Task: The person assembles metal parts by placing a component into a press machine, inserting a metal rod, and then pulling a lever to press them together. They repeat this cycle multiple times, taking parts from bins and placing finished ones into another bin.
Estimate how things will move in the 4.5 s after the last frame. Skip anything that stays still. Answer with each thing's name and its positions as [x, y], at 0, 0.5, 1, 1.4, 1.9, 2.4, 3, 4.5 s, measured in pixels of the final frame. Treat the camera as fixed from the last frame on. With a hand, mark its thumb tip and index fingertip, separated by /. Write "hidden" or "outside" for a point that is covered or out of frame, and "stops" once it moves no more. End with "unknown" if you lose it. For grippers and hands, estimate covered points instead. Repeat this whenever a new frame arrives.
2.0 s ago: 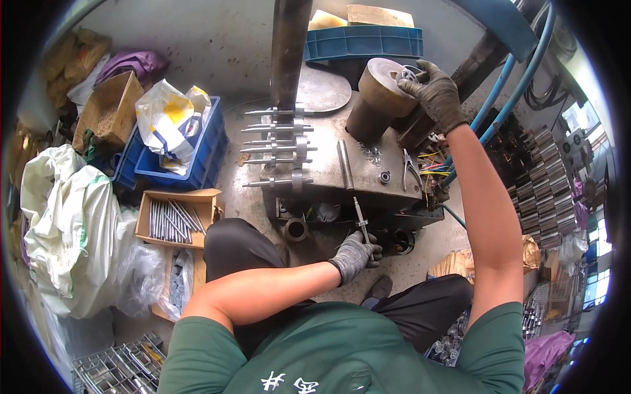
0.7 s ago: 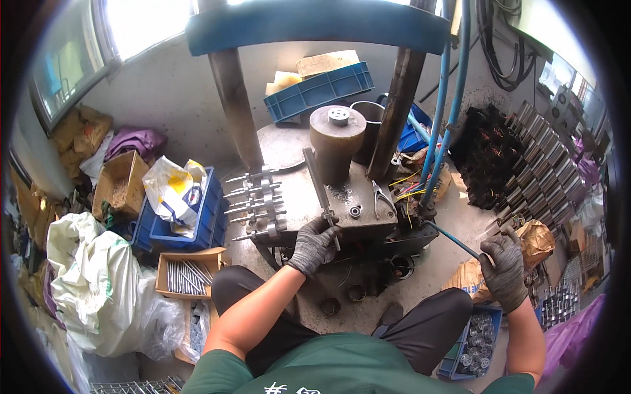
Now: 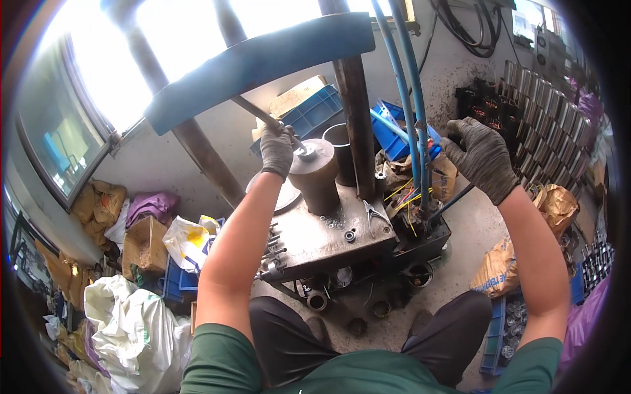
slim steel shaft: [293, 140] [301, 139] [303, 128] [304, 127] [305, 129] [306, 130] [305, 130] [307, 139]
steel pressing tube: [253, 109] [284, 91] [291, 90] [295, 89] [299, 93] [300, 88] [297, 92] [299, 102]
blue press lever with ball knob: [454, 200] [455, 216] [456, 257] [455, 256] [457, 251] [465, 209] [457, 255] [458, 253]
left hand: [287, 128]/[281, 122] [300, 127]/[296, 120] [304, 130]/[303, 125] [306, 128]/[306, 126] [308, 128]/[308, 128] [310, 127]/[314, 128] [309, 128]/[312, 129] [305, 128]/[309, 132]
right hand: [443, 142]/[451, 125] [465, 174]/[464, 167] [465, 315]/[469, 307] [465, 314]/[469, 309] [473, 295]/[473, 284] [479, 161]/[475, 147] [466, 313]/[467, 304] [471, 305]/[468, 294]

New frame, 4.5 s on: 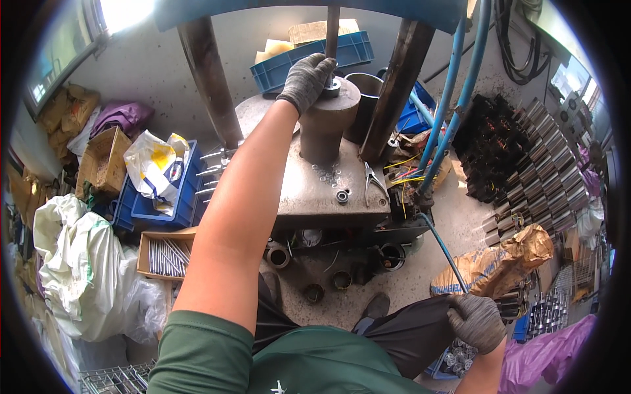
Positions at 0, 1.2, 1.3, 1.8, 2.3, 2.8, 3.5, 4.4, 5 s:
thick round metal disc: [331, 89] hidden hidden [326, 253] [321, 255] [280, 230] [247, 209] stops
slim steel shaft: [330, 75] hidden hidden [323, 242] [320, 244] [258, 220] [234, 216] stops
steel pressing tube: [332, 34] [344, 44] [358, 70] [314, 184] [315, 190] stops
blue press lever with ball knob: [445, 251] [467, 197] [469, 203] [463, 248] stops
left hand: [334, 61]/[334, 68] [346, 75]/[342, 63] [358, 91]/[354, 73] [320, 207]/[330, 222] [318, 216]/[326, 231] [255, 215]/[263, 212] [218, 213]/[224, 215] [253, 209]/[252, 205] [163, 275]/[161, 273]
right hand: [454, 311]/[452, 299] [501, 137]/[504, 131] [506, 147]/[509, 140] [405, 278]/[408, 262] [364, 267]/[359, 258] [361, 262]/[360, 256] [356, 255]/[352, 246] [359, 249]/[354, 240] [377, 265]/[371, 255]

